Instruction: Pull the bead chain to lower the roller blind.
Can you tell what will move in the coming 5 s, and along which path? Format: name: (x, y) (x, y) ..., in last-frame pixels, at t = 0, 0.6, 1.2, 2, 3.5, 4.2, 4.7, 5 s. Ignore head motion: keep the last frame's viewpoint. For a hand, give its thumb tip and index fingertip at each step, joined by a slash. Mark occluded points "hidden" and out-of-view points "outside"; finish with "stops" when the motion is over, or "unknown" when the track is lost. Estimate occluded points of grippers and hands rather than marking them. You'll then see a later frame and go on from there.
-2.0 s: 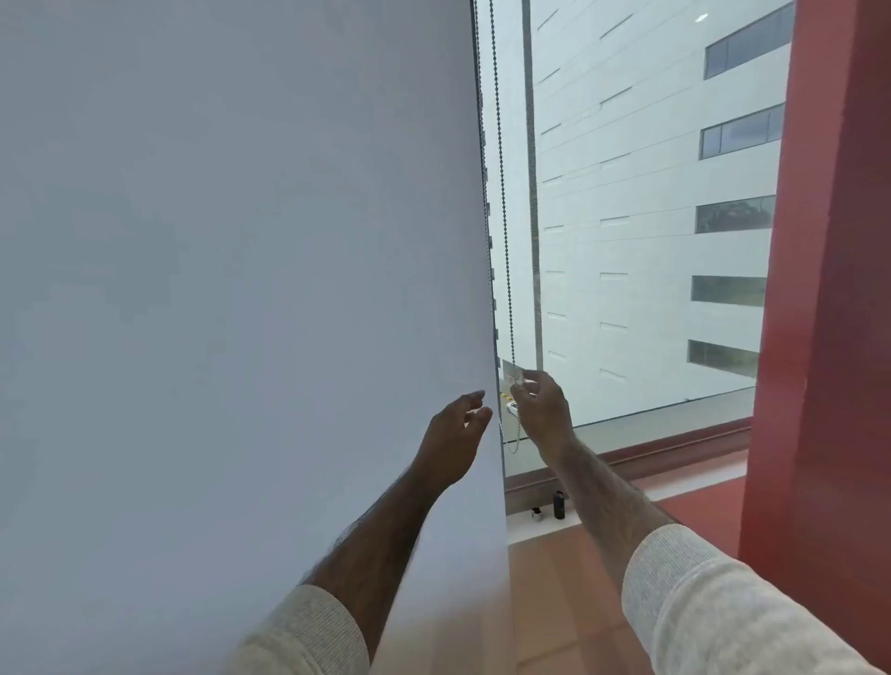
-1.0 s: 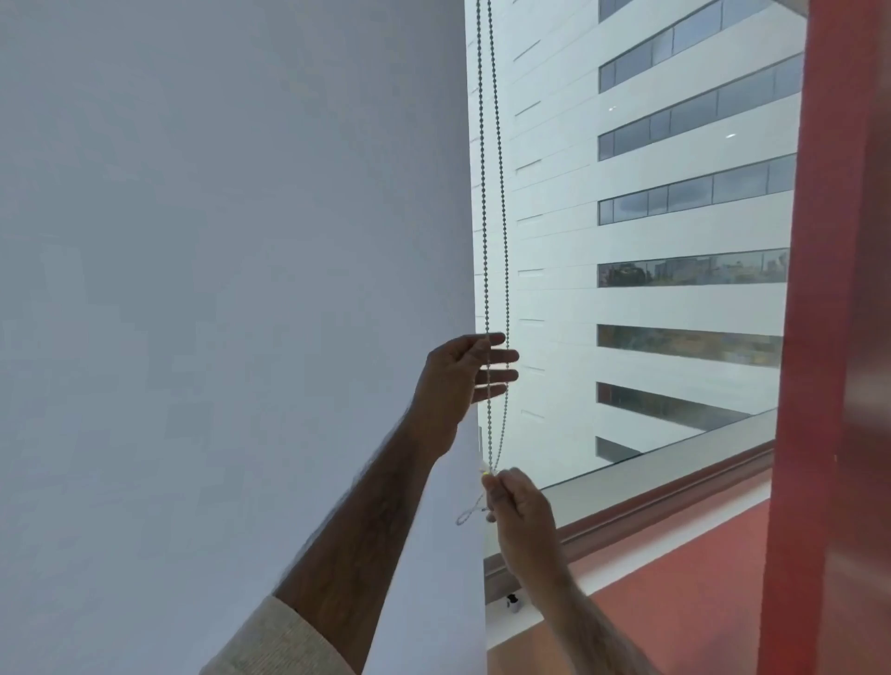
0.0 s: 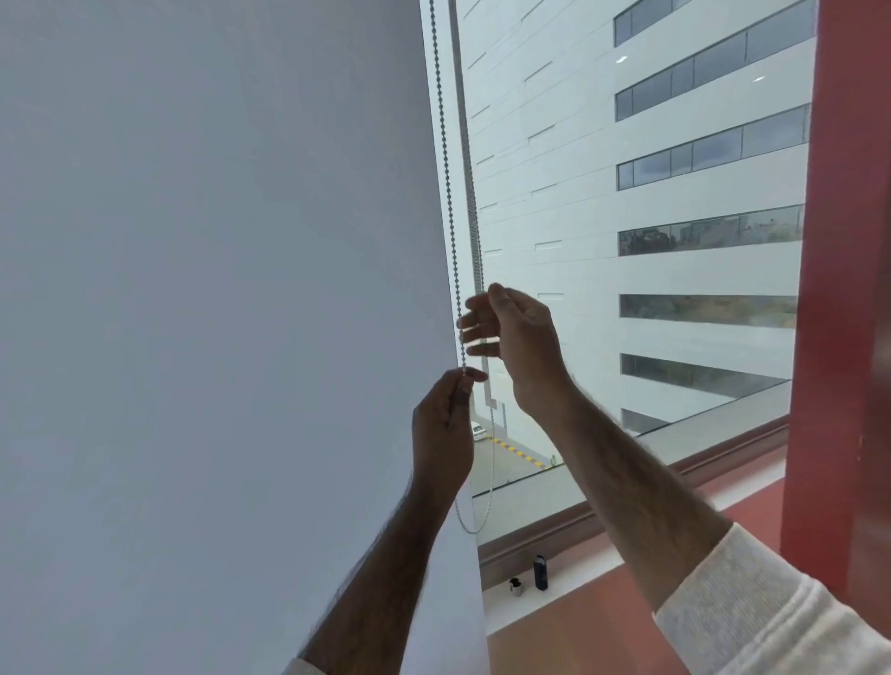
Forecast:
white bead chain: (457, 278) (481, 263) (479, 307) (474, 308) (452, 318) (477, 251) (460, 311) (456, 304)
grey roller blind: (226, 334) (214, 377) (217, 384) (272, 374) (265, 378) (249, 347) (246, 333) (239, 300)
left hand: (457, 380)/(481, 381) (451, 389)/(493, 403) (476, 330)/(508, 327) (479, 476)/(492, 492) (447, 350)/(463, 379) (483, 471)/(510, 496) (403, 302)/(476, 311) (451, 320)/(494, 331)
right hand: (494, 290)/(469, 311) (479, 279)/(464, 283) (495, 461)/(479, 465) (482, 318)/(455, 328) (505, 404)/(483, 417) (475, 271)/(457, 276) (469, 430)/(453, 438) (481, 491)/(467, 501)

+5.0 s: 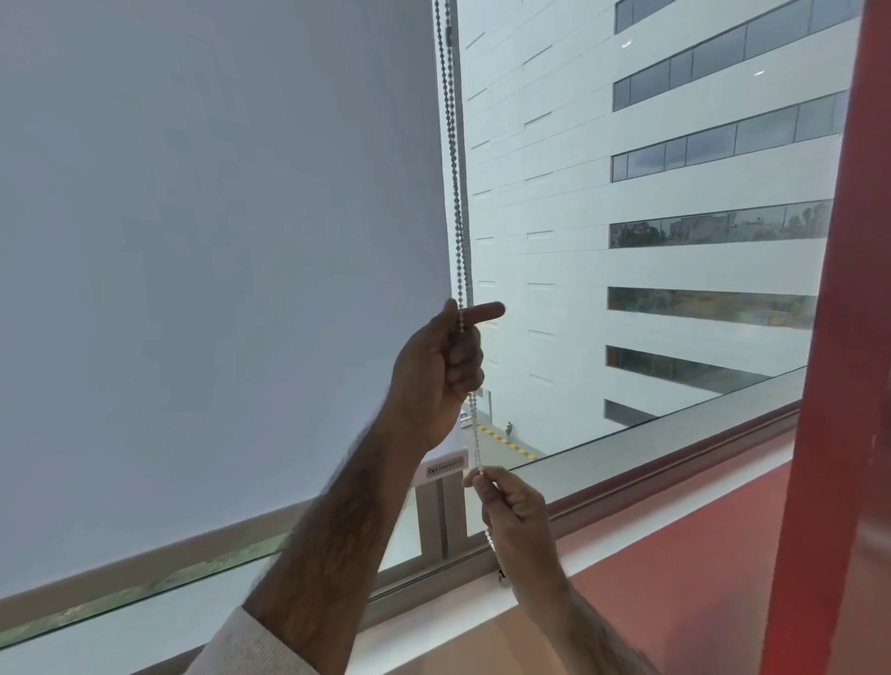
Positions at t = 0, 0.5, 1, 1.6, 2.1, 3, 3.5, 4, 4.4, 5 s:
white bead chain: (459, 285) (459, 290) (486, 289) (479, 272) (484, 254) (476, 238) (475, 256) (489, 246) (466, 229) (471, 231)
grey roller blind: (223, 264) (227, 271) (237, 219) (219, 166) (225, 111) (200, 34) (179, 33) outside outside outside
left hand: (454, 301)/(500, 314) (455, 336)/(480, 372) (489, 465)/(505, 508) (438, 303)/(476, 299) (482, 242)/(510, 233) (480, 391)/(500, 402) (465, 369)/(490, 368) (477, 209)/(514, 210) (466, 199)/(499, 209) (476, 383)/(499, 397)
right hand: (478, 482)/(464, 492) (505, 280)/(475, 301) (477, 208)/(454, 211) (484, 342)/(466, 359) (494, 437)/(477, 454) (496, 179)/(461, 190) (485, 173)/(465, 180) (492, 356)/(471, 367) (506, 324)/(475, 341) (486, 170)/(452, 185)

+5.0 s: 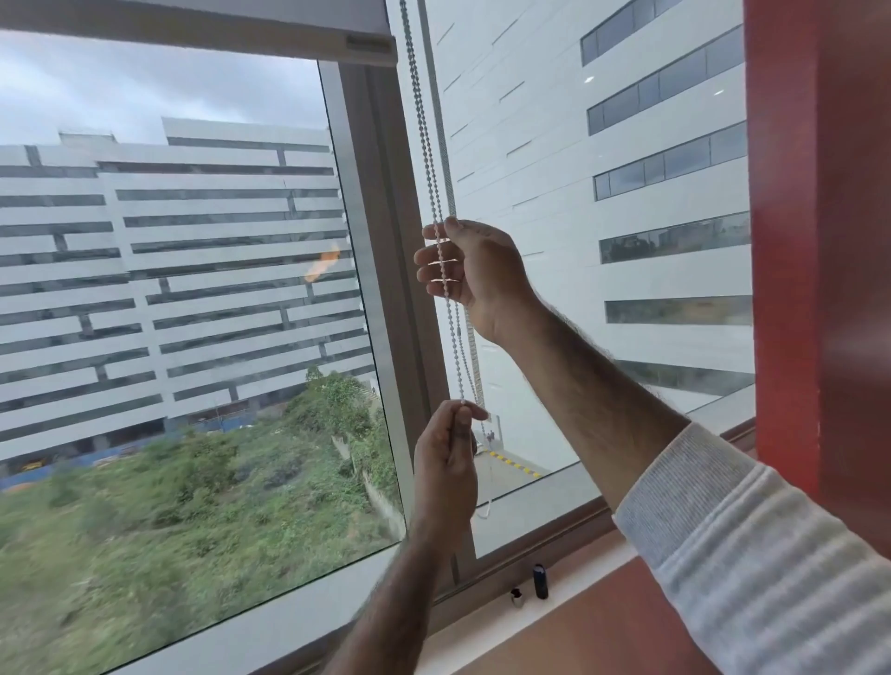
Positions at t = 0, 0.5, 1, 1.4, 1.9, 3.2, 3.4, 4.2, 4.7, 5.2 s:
white bead chain: (444, 276) (443, 244) (456, 274) (458, 263) (453, 284) (440, 275) (441, 292) (450, 299) (456, 297) (447, 289)
grey roller blind: (202, 22) (229, 30) hidden hidden hidden hidden hidden hidden hidden hidden
left hand: (460, 408)/(482, 420) (456, 399)/(481, 394) (449, 277)/(480, 272) (460, 277)/(488, 283) (468, 412)/(487, 427) (441, 291)/(465, 287) (433, 324)/(454, 321) (457, 430)/(481, 435) (442, 310)/(469, 302) (452, 307)/(469, 323)
right hand: (450, 225)/(423, 239) (444, 263)/(426, 275) (475, 404)/(458, 418) (481, 404)/(463, 419) (471, 274)/(443, 290) (465, 424)/(456, 446) (484, 371)/(468, 394) (449, 312)/(433, 326) (475, 439)/(460, 457) (495, 397)/(469, 412)

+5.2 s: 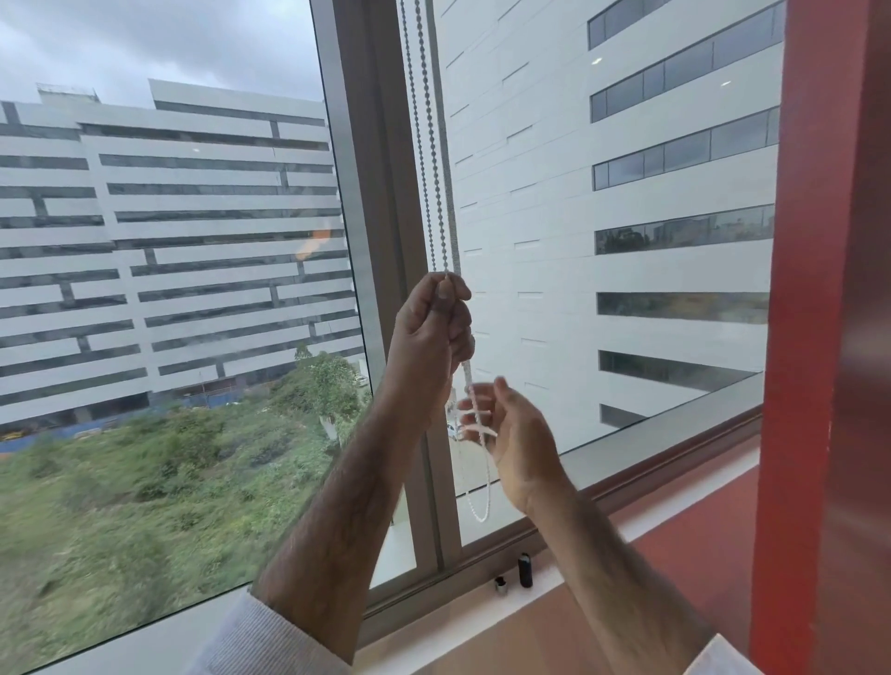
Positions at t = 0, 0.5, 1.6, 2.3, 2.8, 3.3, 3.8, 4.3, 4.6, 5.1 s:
white bead chain: (444, 264) (434, 280) (453, 274) (445, 271) (433, 259) (441, 267) (439, 269) (423, 266) (421, 259) (419, 313)
left hand: (448, 284)/(467, 302) (441, 383)/(453, 405) (450, 251)/(484, 247) (450, 365)/(470, 383) (442, 404)/(462, 420) (412, 277)/(444, 268) (434, 216)/(465, 222) (416, 222)/(444, 235) (413, 220)/(432, 243) (420, 434)/(441, 445)
right hand: (490, 384)/(462, 398) (434, 264)/(404, 277) (463, 403)/(447, 419) (464, 224)/(427, 249) (430, 212)/(409, 224) (444, 336)/(429, 348) (446, 381)/(425, 394) (476, 207)/(442, 230) (417, 187)/(397, 202) (415, 345)/(401, 361)

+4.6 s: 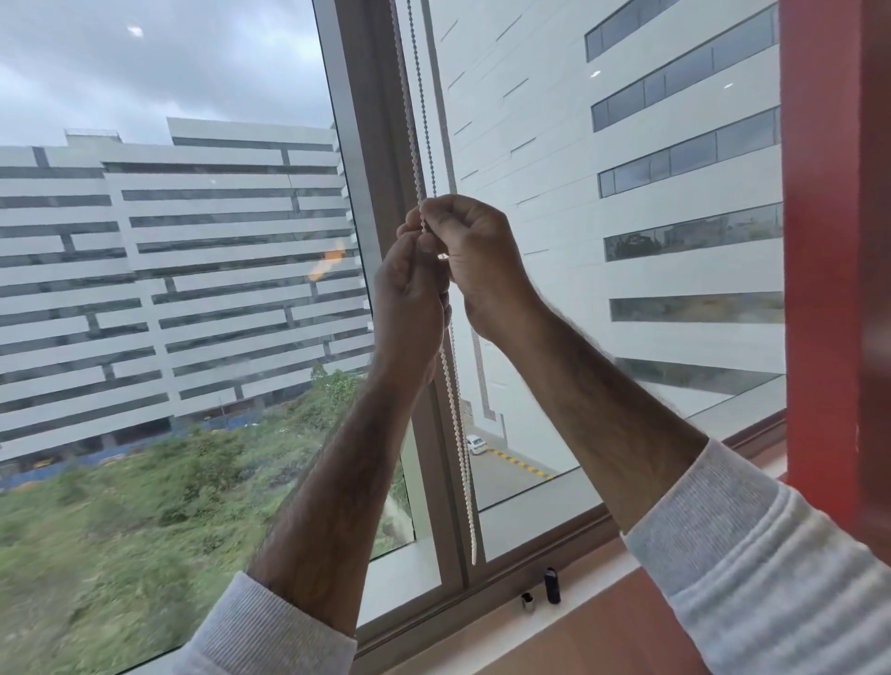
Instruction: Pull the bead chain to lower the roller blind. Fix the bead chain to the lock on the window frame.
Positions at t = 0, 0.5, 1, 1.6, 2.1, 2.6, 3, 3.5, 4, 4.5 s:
white bead chain: (436, 278) (435, 330) (448, 362) (459, 412) (455, 422) (461, 428) (454, 427) (452, 415) (457, 409) (444, 408)
small black and white chain lock insert: (528, 601) (528, 601) (528, 601) (528, 601) (528, 601) (528, 601) (519, 598) (508, 602) (488, 517) (479, 523)
left hand: (427, 242)/(447, 263) (441, 448)/(462, 459) (446, 502)/(468, 494) (456, 566)/(470, 567) (467, 534)/(478, 531) (467, 520)/(483, 527) (458, 516)/(475, 524) (461, 515)/(476, 522) (468, 522)/(478, 520) (469, 517)/(472, 511)
right hand: (430, 210)/(411, 225) (433, 361)/(420, 377) (440, 387)/(426, 392) (483, 520)/(480, 522) (529, 608)/(534, 606) (518, 602)/(527, 609) (523, 601)/(523, 596) (508, 598)/(508, 594) (486, 518)/(487, 508) (478, 521)/(479, 512)

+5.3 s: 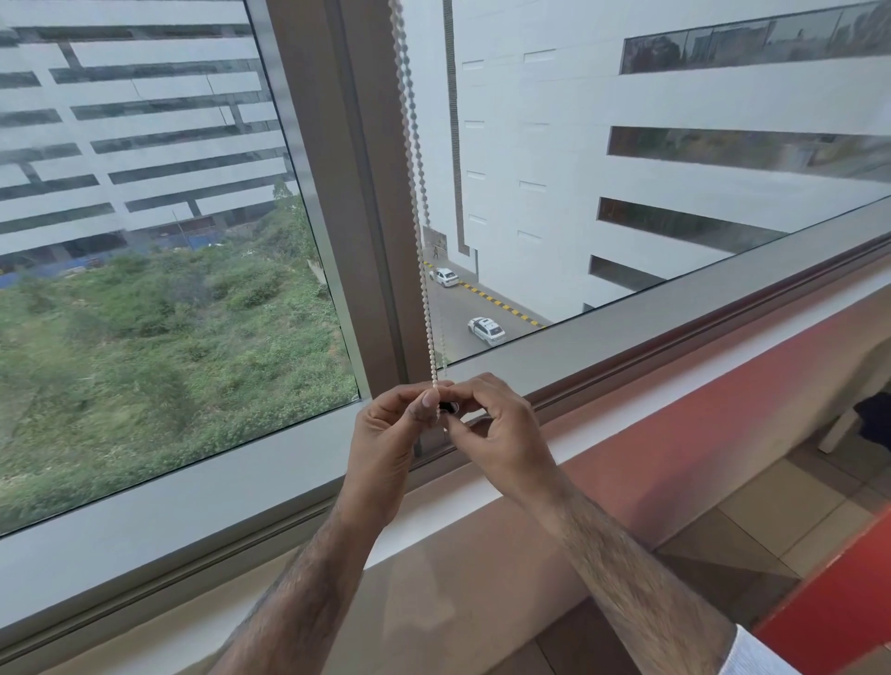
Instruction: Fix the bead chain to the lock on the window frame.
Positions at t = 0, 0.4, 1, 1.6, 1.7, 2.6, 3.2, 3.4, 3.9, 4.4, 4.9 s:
white bead chain: (419, 230) (422, 236) (423, 230) (418, 236) (420, 238) (405, 247) (406, 238) (413, 238) (420, 231) (425, 236) (416, 232)
small black and white chain lock insert: (447, 408) (451, 414) (446, 416) (447, 415) (446, 416) (430, 421) (434, 419) (444, 418) stops
black oblong chain lock cover: hidden hidden hidden hidden hidden (519, 447) (456, 456) (462, 453) (476, 453) (475, 453) (468, 456)
left hand: (432, 394)/(447, 390) (443, 422)/(437, 404) (450, 426)/(444, 398) (449, 421)/(454, 401) (453, 422)/(455, 403) (440, 426)/(443, 412) (440, 422)/(447, 414) (449, 420)/(456, 414) (457, 414)/(461, 410) (458, 418)/(463, 415) (457, 421)/(456, 417)
right hand: (445, 416)/(438, 392) (449, 424)/(440, 401) (446, 432)/(451, 408) (449, 428)/(456, 407) (449, 426)/(462, 405) (515, 455)/(517, 447) (445, 472)/(448, 450) (450, 466)/(455, 443) (454, 460)/(467, 441) (454, 454)/(466, 440) (446, 454)/(453, 445)

